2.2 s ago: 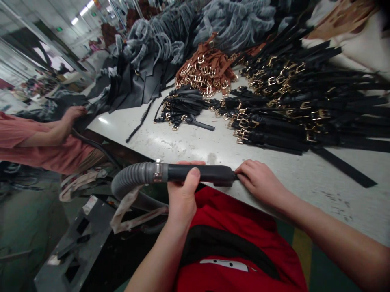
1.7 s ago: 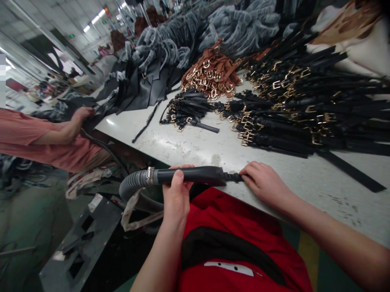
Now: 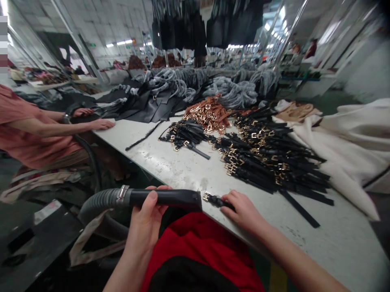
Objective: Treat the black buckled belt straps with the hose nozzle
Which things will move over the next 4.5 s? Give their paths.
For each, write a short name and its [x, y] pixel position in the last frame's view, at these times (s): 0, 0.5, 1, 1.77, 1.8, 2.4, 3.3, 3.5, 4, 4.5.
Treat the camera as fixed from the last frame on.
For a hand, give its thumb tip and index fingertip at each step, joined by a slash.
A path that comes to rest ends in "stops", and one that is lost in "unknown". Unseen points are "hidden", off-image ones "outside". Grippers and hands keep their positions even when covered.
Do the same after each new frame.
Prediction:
black hose nozzle on grey ribbed hose: [160, 198] [148, 191] [139, 189] [183, 178] [188, 178] [183, 177] [178, 191] [193, 189] [201, 180] [177, 187]
black strap with gold buckle: [222, 203] [253, 160] hidden hidden hidden hidden hidden hidden hidden hidden
black strap with gold buckle: [197, 151] [197, 151] [194, 152] [219, 191] [221, 191] [216, 191] [222, 199] [227, 201] [228, 200] [223, 201]
left hand: [156, 189]/[154, 187] [146, 182]/[146, 183] [132, 179]/[133, 182] [185, 172]/[181, 174] [188, 172]/[183, 173] [189, 172]/[184, 172] [178, 185]/[174, 183] [191, 182]/[185, 181] [207, 176]/[199, 174] [174, 181]/[170, 180]
right hand: [224, 207]/[222, 203] [258, 159]/[258, 160] [199, 157]/[200, 156] [222, 190]/[220, 191] [222, 190]/[220, 191] [222, 189]/[220, 191] [225, 202]/[223, 201] [226, 201]/[223, 201] [226, 202]/[222, 194] [226, 202]/[224, 200]

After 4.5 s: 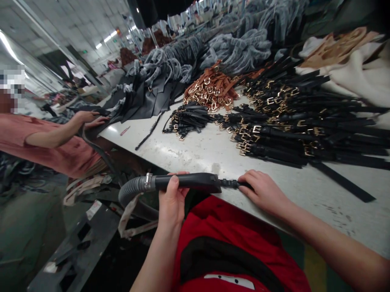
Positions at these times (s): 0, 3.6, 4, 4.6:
black hose nozzle on grey ribbed hose: [182, 182] hidden hidden [174, 174]
right hand: [241, 186]/[239, 184] [185, 137]/[179, 133] [228, 170]/[219, 162] [220, 176]/[218, 177]

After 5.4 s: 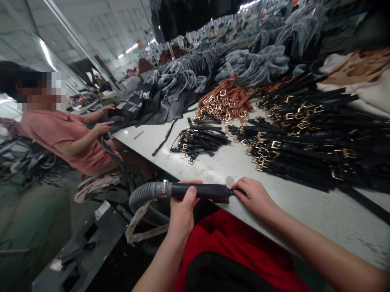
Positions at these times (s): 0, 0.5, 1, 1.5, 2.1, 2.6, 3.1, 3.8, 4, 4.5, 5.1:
black hose nozzle on grey ribbed hose: [195, 191] [175, 205] [186, 201] [201, 195] [190, 196] [186, 197] [172, 203] [153, 202] [146, 205] [154, 210] [163, 214]
black strap with gold buckle: [235, 191] [234, 197] [236, 200] [244, 195] [242, 194] [244, 195] [244, 196] hidden hidden hidden hidden
black strap with gold buckle: hidden hidden hidden hidden hidden hidden hidden hidden [201, 136] [237, 189] [232, 188]
left hand: [191, 186]/[185, 184] [166, 198]/[166, 194] [189, 195]/[183, 191] [201, 193]/[193, 188] [194, 191]/[187, 187] [185, 193]/[181, 189] [166, 199]/[165, 195] [144, 196]/[147, 196] [138, 200]/[142, 200] [146, 206]/[149, 202] [152, 206]/[154, 202]
right hand: [235, 189]/[232, 190] [235, 196]/[236, 196] [240, 198]/[239, 200] [241, 197]/[238, 194] [243, 196]/[238, 192] [244, 195]/[239, 192] [253, 200]/[250, 197] [204, 147]/[205, 143] [205, 137]/[206, 138] [257, 194]/[249, 189] [222, 171]/[219, 173]

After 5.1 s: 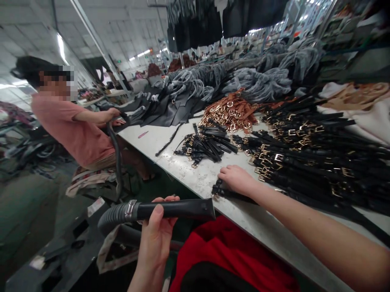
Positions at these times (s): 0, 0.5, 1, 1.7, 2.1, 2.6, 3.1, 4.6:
black hose nozzle on grey ribbed hose: [171, 210] [171, 205] [206, 185] [221, 186] [215, 189] [211, 185] [218, 190] [177, 203]
black strap with gold buckle: [235, 195] [231, 195] [249, 205] [253, 207] [249, 206] [249, 204] [251, 206] [246, 205]
black strap with gold buckle: [219, 183] [219, 166] stops
left hand: [161, 201]/[161, 198] [161, 201]/[162, 197] [206, 181]/[199, 179] [224, 182]/[213, 178] [219, 185]/[208, 181] [217, 181]/[207, 178] [217, 185]/[208, 182] [173, 199]/[172, 195]
right hand: [226, 177]/[222, 178] [229, 197]/[227, 190] [241, 204]/[239, 201] [247, 207]/[246, 205] [247, 206]/[245, 204] [247, 207]/[244, 204] [247, 206]/[244, 204] [238, 202]/[237, 201]

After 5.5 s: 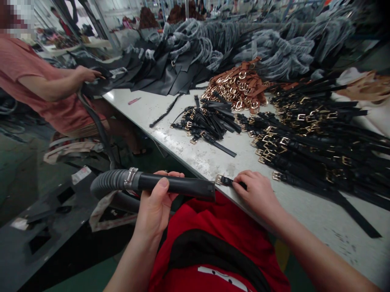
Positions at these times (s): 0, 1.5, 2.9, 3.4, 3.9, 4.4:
black hose nozzle on grey ribbed hose: [172, 185] [208, 168] [212, 175] [241, 174] [206, 173] [200, 175]
black strap with gold buckle: [239, 184] [241, 184] [249, 191] [255, 190] [247, 190] [250, 191]
left hand: [168, 178]/[165, 175] [218, 164]/[208, 161] [218, 169]/[208, 166] [246, 168]/[232, 163] [201, 167]/[193, 165] [200, 167]/[192, 165]
right hand: [235, 182]/[235, 185] [244, 183]/[239, 183] [249, 191]/[245, 189] stops

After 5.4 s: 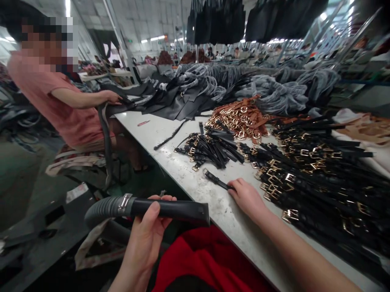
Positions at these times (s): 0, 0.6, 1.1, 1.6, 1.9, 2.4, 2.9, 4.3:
black hose nozzle on grey ribbed hose: [166, 209] [212, 198] [225, 205] [212, 194] [199, 193] [183, 209] [207, 205] [192, 210]
black strap with gold buckle: [219, 182] [250, 216] [250, 215] [246, 216] [246, 217] [249, 219] [252, 219] [248, 218]
left hand: [157, 201]/[158, 198] [214, 195]/[206, 191] [231, 200]/[219, 194] [219, 190]/[210, 185] [198, 185]/[193, 185] [176, 200]/[174, 195] [211, 199]/[202, 193] [186, 203]/[183, 197]
right hand: [232, 190]/[229, 188] [247, 218]/[243, 216] [251, 216]/[245, 210] [251, 216]/[244, 209] [251, 216]/[245, 210] [239, 218]/[240, 217] [252, 219]/[248, 216] [244, 221]/[241, 216]

